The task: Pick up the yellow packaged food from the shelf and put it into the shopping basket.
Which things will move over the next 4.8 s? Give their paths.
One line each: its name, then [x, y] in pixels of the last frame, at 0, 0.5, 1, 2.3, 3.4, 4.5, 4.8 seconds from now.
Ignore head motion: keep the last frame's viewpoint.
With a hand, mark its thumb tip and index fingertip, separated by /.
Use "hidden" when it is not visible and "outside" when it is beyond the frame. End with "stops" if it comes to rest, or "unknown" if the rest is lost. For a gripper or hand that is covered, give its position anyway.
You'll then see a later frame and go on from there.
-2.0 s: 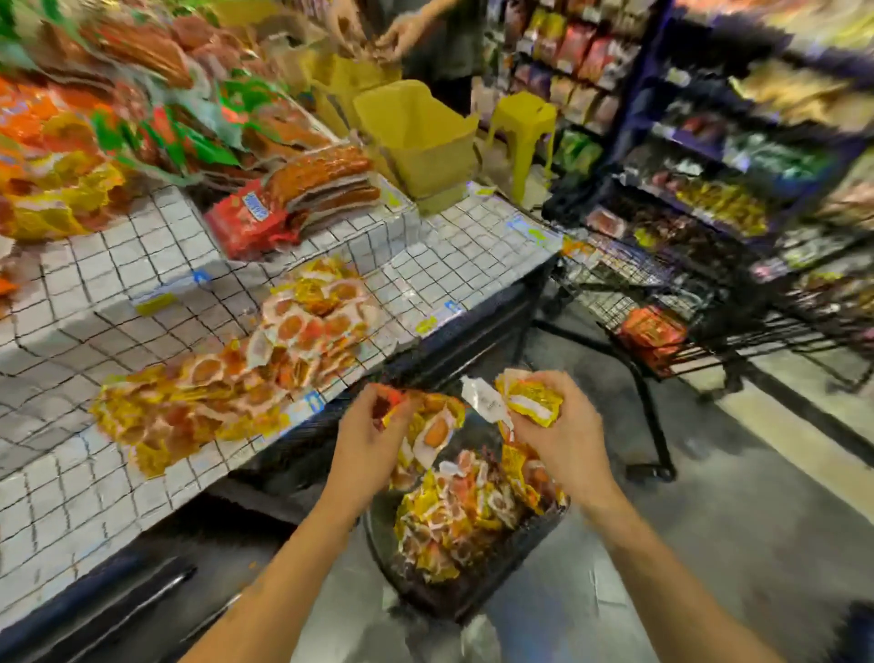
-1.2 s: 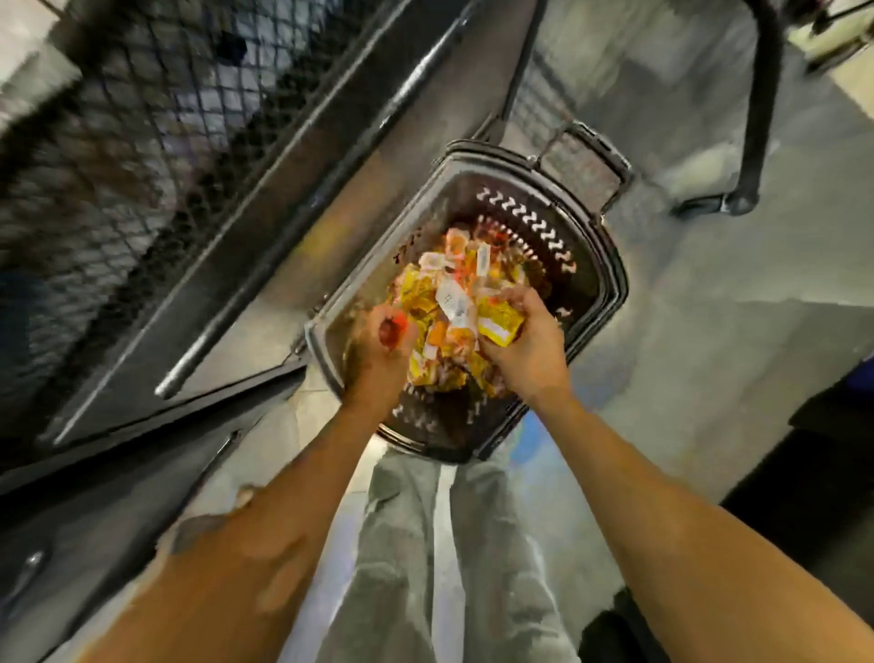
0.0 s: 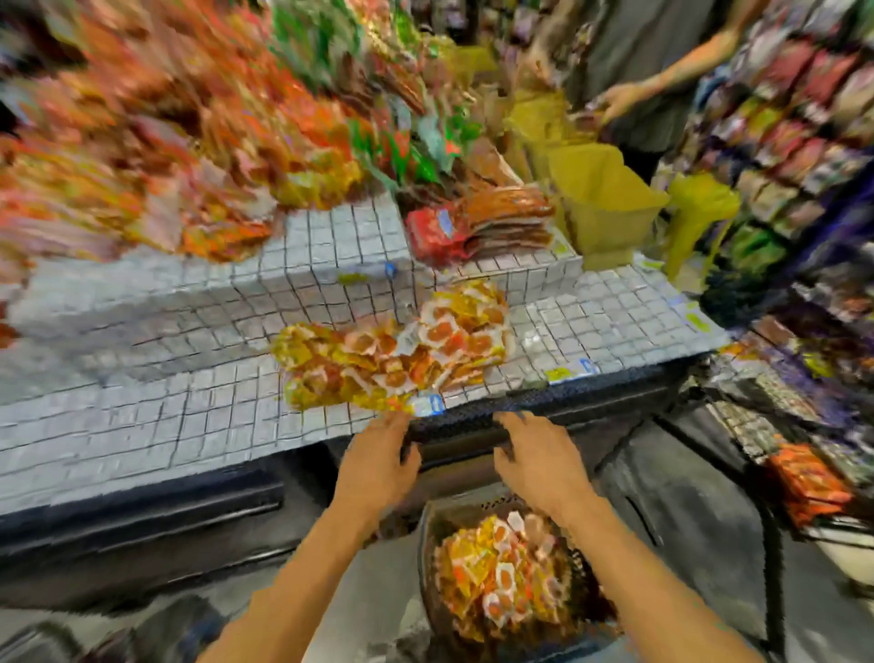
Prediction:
bunch of yellow snack packets: [311, 364] [311, 364] [313, 356] [258, 333] [514, 483] [478, 598] hidden
bunch of yellow snack packets: [376, 365] [376, 365] [361, 354] [343, 330] [647, 494] [531, 584] hidden
left hand: [415, 439]/[416, 410] [324, 387]/[294, 336] [347, 393]/[307, 316] [253, 333]/[240, 291] [519, 480]/[513, 440] [489, 610]/[482, 577] [482, 546]/[484, 531]
right hand: [493, 438]/[492, 404] [367, 380]/[382, 338] [348, 401]/[360, 322] [330, 319]/[338, 290] [638, 491]/[660, 458] [533, 594]/[533, 576] [548, 550]/[545, 533]

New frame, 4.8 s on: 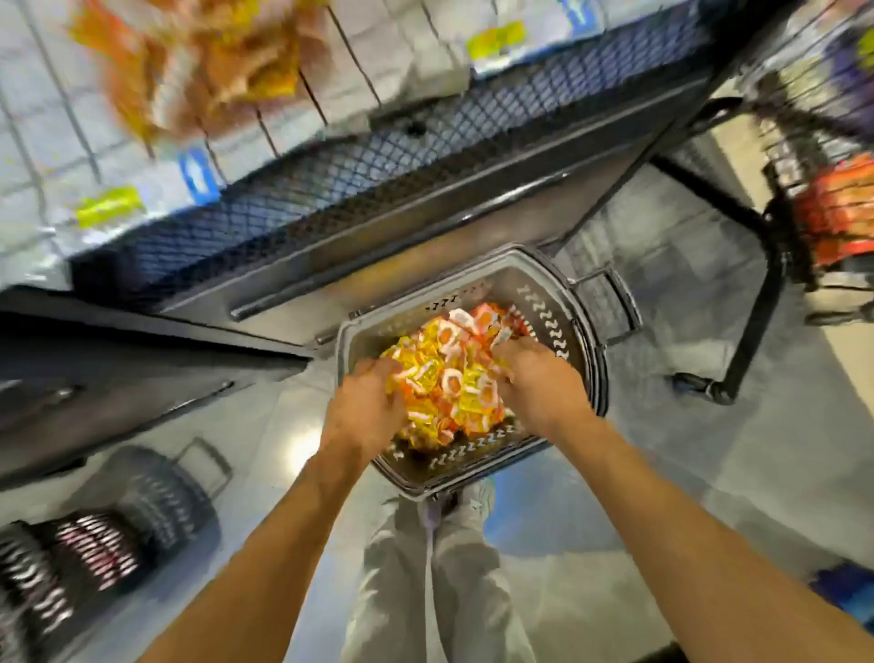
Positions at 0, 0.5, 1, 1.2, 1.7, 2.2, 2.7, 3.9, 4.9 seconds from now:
bunch of yellow snack packets: [171, 66] [171, 66] [171, 66] [171, 66] [171, 66] [275, 41] outside [251, 180] [429, 396]
bunch of yellow snack packets: [253, 34] [253, 34] outside outside [451, 10] [471, 65] [447, 49] [489, 122] [522, 350]
left hand: [399, 390]/[403, 367] [26, 68]/outside outside outside outside [318, 5]/outside outside outside [430, 382]/[421, 375]
right hand: [497, 377]/[494, 354] outside outside outside outside outside outside outside [510, 356]/[525, 339]

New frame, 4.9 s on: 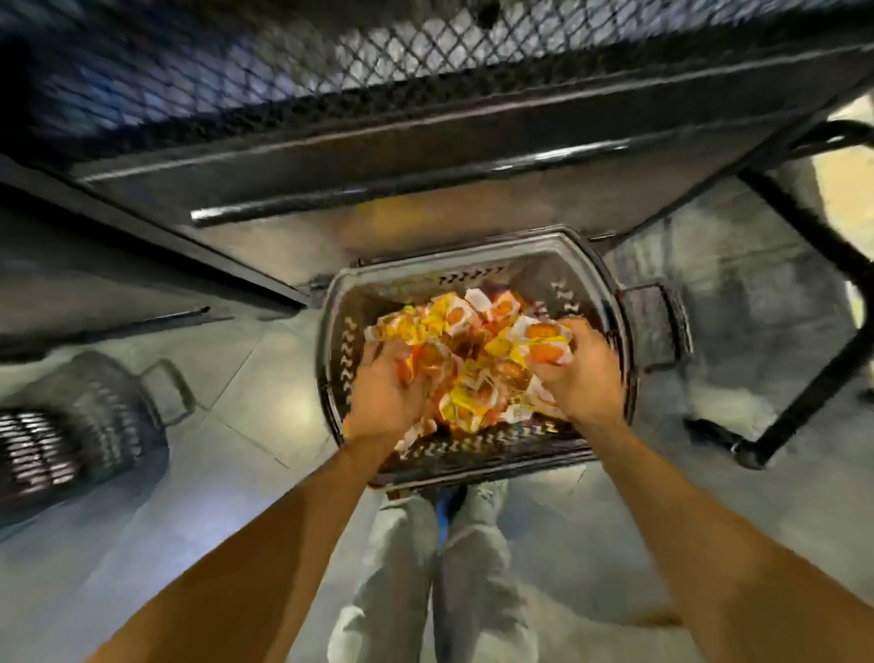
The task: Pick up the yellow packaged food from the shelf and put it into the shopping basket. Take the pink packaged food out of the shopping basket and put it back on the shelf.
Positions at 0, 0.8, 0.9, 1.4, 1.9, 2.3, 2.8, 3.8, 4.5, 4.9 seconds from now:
left hand: [421, 367]/[412, 356] [361, 426]/[365, 380] [317, 455]/[319, 400] unknown
right hand: [525, 360]/[549, 344] [568, 390]/[560, 336] [591, 406]/[583, 334] unknown

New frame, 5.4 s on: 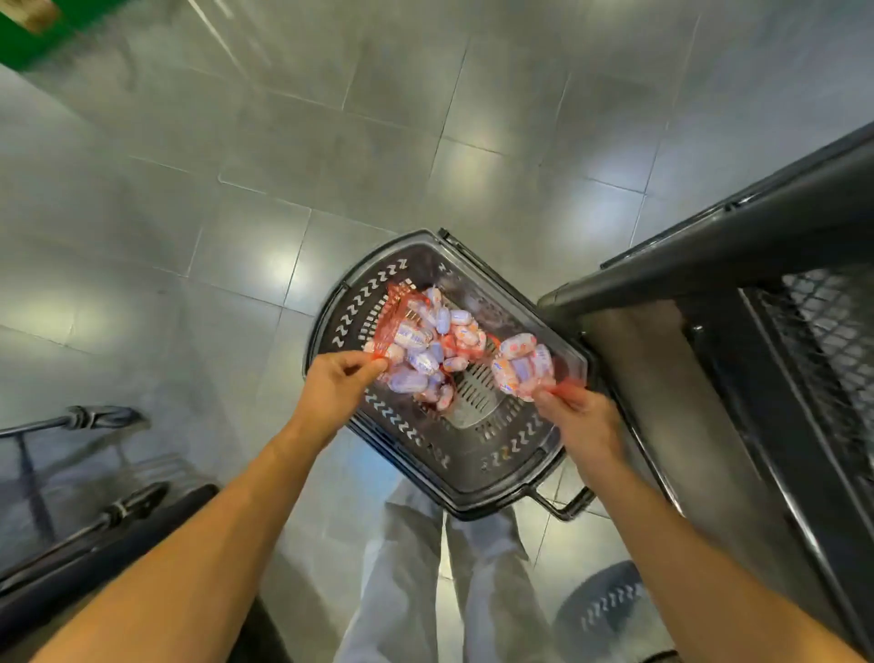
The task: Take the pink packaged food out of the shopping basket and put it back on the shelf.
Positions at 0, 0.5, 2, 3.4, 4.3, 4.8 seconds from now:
red net bundle of pink sausages: [408, 361] [406, 393] hidden outside outside outside
red net bundle of pink sausages: [523, 366] [555, 389] hidden outside outside outside
left hand: [385, 364]/[389, 372] [376, 388]/[381, 392] unknown
right hand: [534, 395]/[532, 392] [631, 394]/[623, 422] unknown

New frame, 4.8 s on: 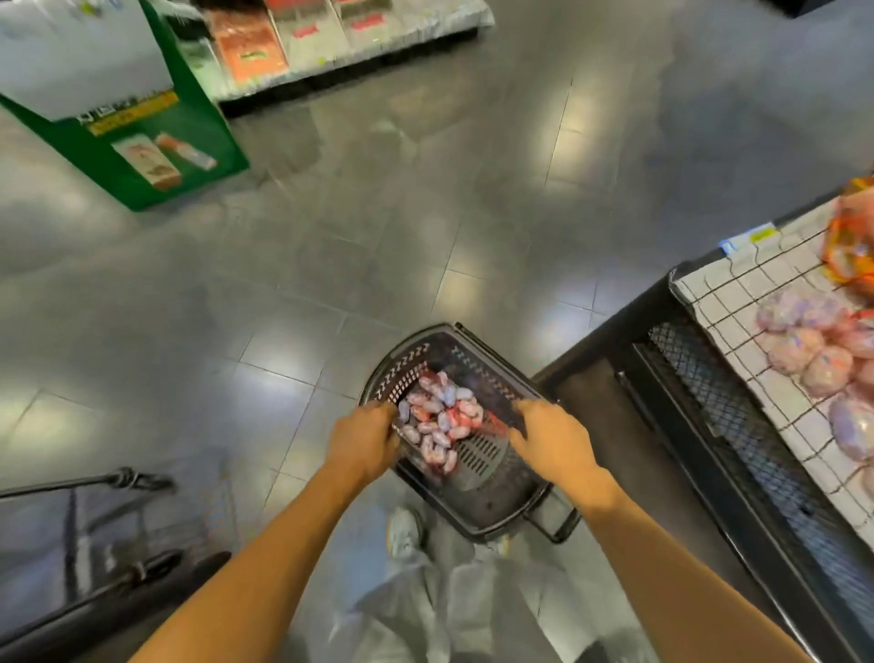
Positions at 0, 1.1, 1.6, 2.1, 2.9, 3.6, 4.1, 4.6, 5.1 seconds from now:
red net bundle of pink sausages: [438, 452] [438, 452] [436, 446] [442, 440] [444, 441] [516, 383] [870, 465] outside outside
red net bundle of pink sausages: [467, 414] [467, 414] [467, 414] [465, 414] [499, 414] [665, 398] outside hidden outside
left hand: [399, 431]/[397, 420] [466, 470]/[458, 466] [464, 456]/[450, 455] [449, 442]/[443, 445] [441, 449]/[443, 452] [507, 332]/[518, 342] outside outside outside
right hand: [510, 430]/[517, 419] [492, 454]/[498, 449] [479, 441]/[485, 425] [478, 424]/[480, 432] [515, 416]/[513, 426] [727, 277]/[699, 310] outside unknown

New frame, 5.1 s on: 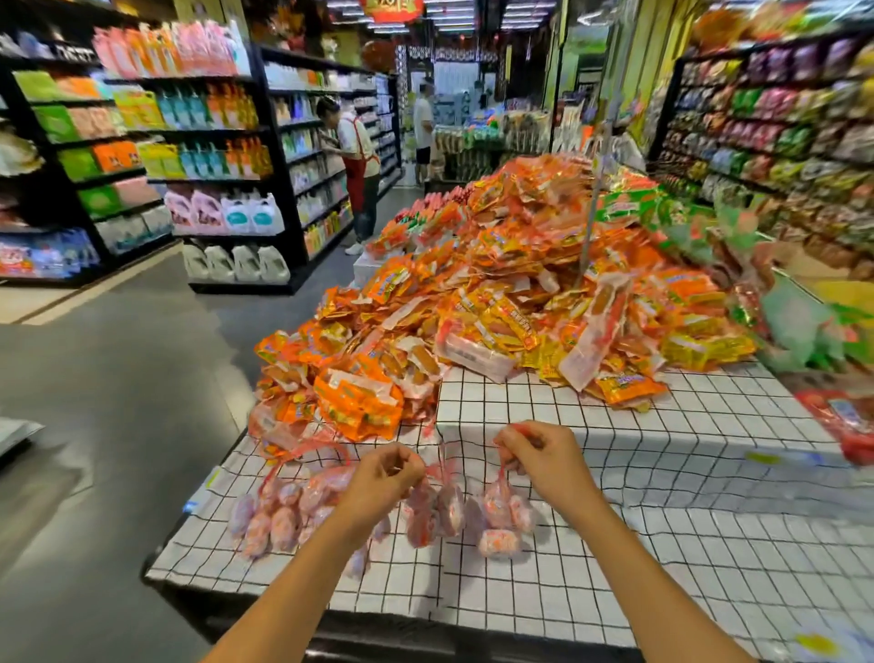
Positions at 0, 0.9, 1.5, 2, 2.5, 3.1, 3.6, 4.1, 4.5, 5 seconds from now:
red net bundle of pink sausages: [503, 518] [487, 536] [488, 543] hidden hidden hidden hidden hidden hidden hidden
left hand: [423, 464]/[423, 473] [409, 492]/[409, 487] outside outside outside outside outside outside outside outside
right hand: [506, 431]/[495, 445] [473, 491]/[475, 466] [269, 592]/[260, 563] outside outside outside outside outside outside outside

